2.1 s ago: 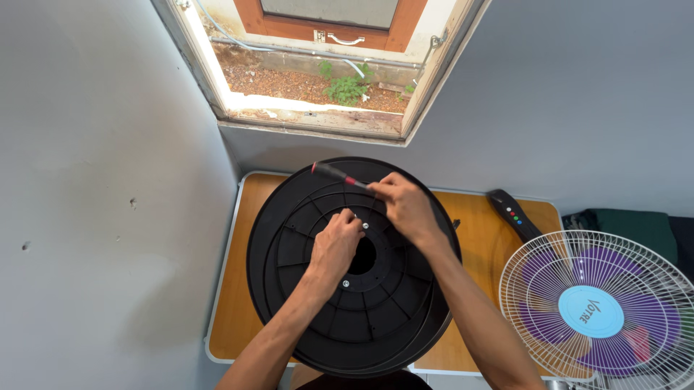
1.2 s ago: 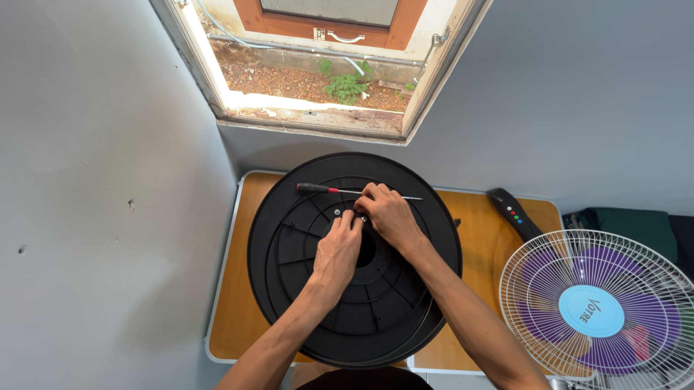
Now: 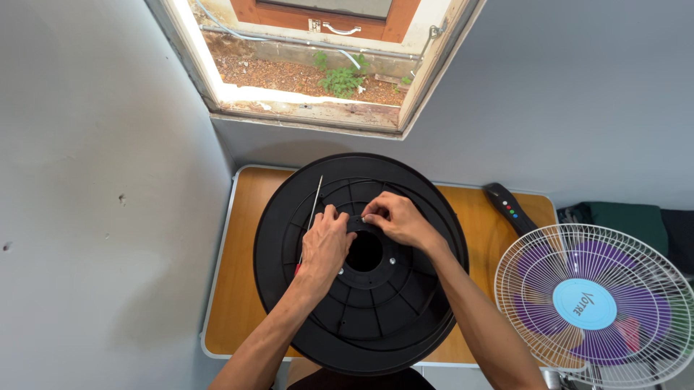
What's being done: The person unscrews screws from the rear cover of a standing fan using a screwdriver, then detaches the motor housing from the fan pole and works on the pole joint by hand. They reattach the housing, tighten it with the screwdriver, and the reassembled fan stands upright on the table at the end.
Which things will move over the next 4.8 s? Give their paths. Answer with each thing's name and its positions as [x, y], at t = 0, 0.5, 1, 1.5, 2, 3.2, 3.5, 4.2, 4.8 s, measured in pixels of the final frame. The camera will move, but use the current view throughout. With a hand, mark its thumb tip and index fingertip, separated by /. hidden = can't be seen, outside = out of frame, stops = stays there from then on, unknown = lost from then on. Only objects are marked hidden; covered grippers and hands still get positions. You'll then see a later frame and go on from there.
red and black screwdriver: [310, 220] [308, 221] [308, 220] [309, 221] [296, 254] [379, 161] [373, 168] [366, 187] [357, 180]
small silver screw: [363, 219] [354, 221] [354, 220] [352, 220] [347, 221] [348, 218] [350, 219] [347, 218] [354, 218]
left hand: [353, 236]/[344, 222] [350, 239]/[341, 224] [349, 236]/[341, 222] [350, 237]/[342, 221] [344, 234]/[330, 216] [347, 218]/[344, 213] [350, 222]/[345, 216] [351, 222]/[346, 215] [354, 216]/[353, 216]
right hand: [366, 218]/[367, 215] [357, 218]/[358, 214] [357, 221]/[358, 215] [354, 219]/[362, 213] [314, 211]/[305, 211] [361, 195]/[358, 189] [359, 200]/[355, 195] [351, 209]/[351, 205] [358, 165]/[354, 130]

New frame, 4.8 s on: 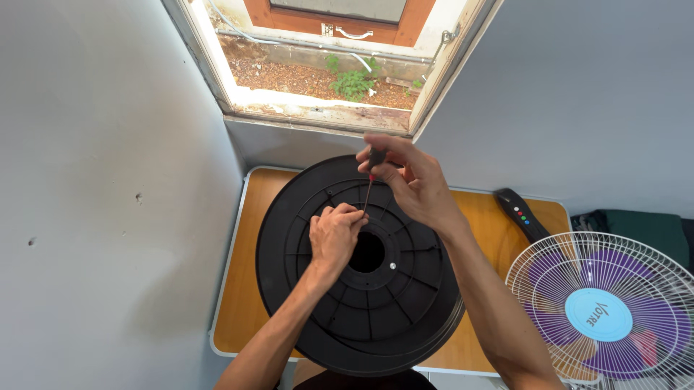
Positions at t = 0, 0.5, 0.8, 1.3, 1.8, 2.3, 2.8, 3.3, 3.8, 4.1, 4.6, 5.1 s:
red and black screwdriver: [371, 182] [370, 183] [367, 183] [371, 185] [367, 186] [378, 184] [354, 173] [344, 206] stops
small silver screw: [364, 221] [363, 217] [359, 213] [361, 214] [361, 215] [361, 215] [398, 244] stops
left hand: [365, 219]/[364, 218] [358, 220]/[360, 214] [353, 215]/[356, 211] [356, 216]/[358, 214] [356, 217]/[359, 214] [356, 215]/[356, 213] [359, 220]/[356, 218] [356, 231]/[356, 218] [357, 227]/[344, 221] [359, 229]/[350, 217] [356, 238]/[349, 224] [353, 230]/[349, 224]
right hand: [372, 167]/[369, 133] [373, 171]/[378, 153] [371, 175]/[383, 158] [369, 173]/[386, 152] [374, 176]/[381, 157] [374, 171]/[396, 150] [371, 189]/[355, 177] [365, 200]/[353, 191] [349, 288]/[345, 279] [353, 289]/[358, 281] [386, 231]/[385, 228] [382, 226]/[380, 212]

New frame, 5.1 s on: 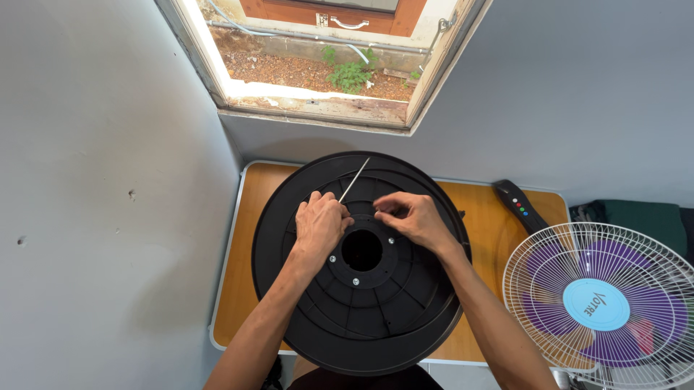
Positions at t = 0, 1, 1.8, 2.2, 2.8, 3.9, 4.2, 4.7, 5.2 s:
red and black screwdriver: [339, 202] [343, 202] [342, 200] [337, 203] [400, 163] [382, 189] [384, 186] stops
left hand: [350, 223]/[345, 216] [353, 223]/[347, 217] [351, 222]/[346, 217] [348, 218]/[348, 215] [369, 224]/[370, 214] [372, 223]/[367, 210] [371, 219]/[365, 213] stops
right hand: [378, 218]/[376, 203] [369, 224]/[373, 216] [374, 215]/[369, 203] [353, 193]/[346, 191] [389, 187]/[386, 173] [375, 202]/[378, 201] [371, 198]/[372, 189] [396, 166]/[393, 133] [389, 173]/[399, 146]

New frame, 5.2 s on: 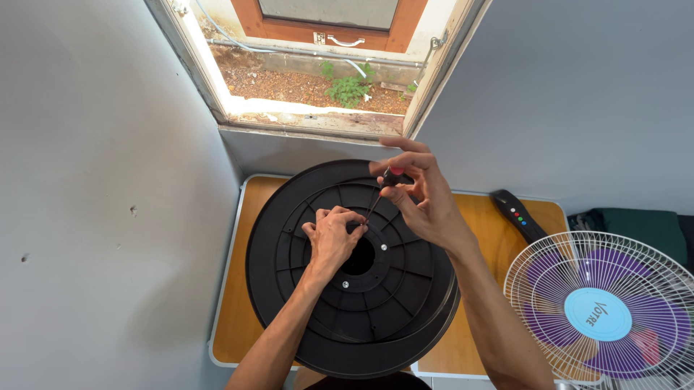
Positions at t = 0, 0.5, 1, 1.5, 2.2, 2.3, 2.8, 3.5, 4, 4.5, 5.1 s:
red and black screwdriver: [380, 197] [378, 200] [375, 200] [375, 199] [377, 201] [376, 201] [370, 192] [457, 178] [431, 249] hidden hidden
left hand: [366, 230]/[364, 225] [368, 230]/[365, 225] [364, 228]/[363, 222] [369, 231]/[368, 225] [368, 231]/[366, 224] [368, 230]/[363, 222] [356, 245]/[363, 217] [343, 248]/[350, 227] [350, 239]/[355, 219] [359, 240]/[362, 221] [365, 245]/[372, 226]
right hand: [386, 189]/[395, 163] [382, 189]/[398, 170] [380, 191]/[394, 175] [381, 193]/[391, 178] [377, 204]/[382, 175] [368, 215]/[359, 211] [367, 223]/[359, 214] [455, 223]/[446, 212] [430, 271]/[431, 267] [431, 286]/[429, 284] [409, 283]/[403, 279]

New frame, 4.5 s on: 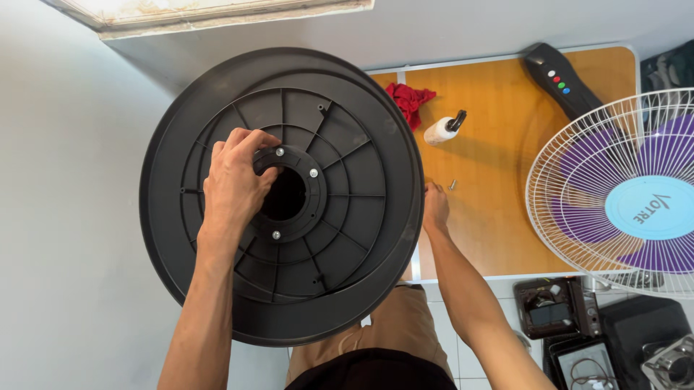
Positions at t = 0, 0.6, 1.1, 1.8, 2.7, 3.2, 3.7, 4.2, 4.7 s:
round black fan base with pole: [282, 196] [309, 186] [279, 185] [280, 201] [278, 194] [325, 184] [335, 187] [331, 195] [327, 187]
red and black screwdriver: hidden hidden hidden hidden [387, 211] [424, 171] stops
left hand: [277, 172]/[274, 146] [285, 178]/[289, 150] [209, 193]/[200, 160] [235, 215]/[209, 168] [280, 199]/[258, 173] [335, 195]/[316, 166] [347, 198]/[329, 168] [329, 215]/[317, 182] [318, 223]/[301, 202]
right hand: [424, 190]/[422, 187] [386, 197]/[380, 193] [363, 154]/[336, 153] [272, 187]/[284, 152] [385, 206]/[384, 202] [428, 184]/[430, 179] [396, 173]/[399, 158] [339, 200]/[337, 181] [344, 211]/[346, 189]

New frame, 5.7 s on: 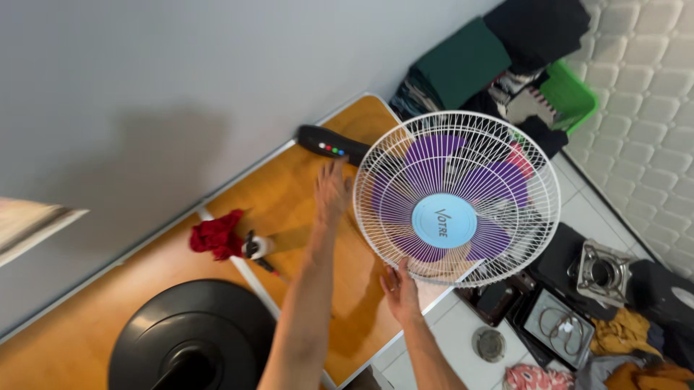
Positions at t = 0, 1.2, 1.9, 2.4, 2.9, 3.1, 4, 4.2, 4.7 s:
round black fan base with pole: [195, 358] [195, 358] [195, 358] [195, 358] [195, 358] [209, 358] [208, 347] [203, 356] [205, 355]
fan head with purple blades and white cage: [447, 211] [476, 209] [352, 171] hidden hidden hidden hidden hidden hidden
left hand: [351, 177]/[345, 153] [350, 181]/[356, 161] [204, 261]/[181, 229] outside outside outside unknown
right hand: [405, 256]/[396, 255] [439, 294]/[441, 276] outside/[460, 340] unknown

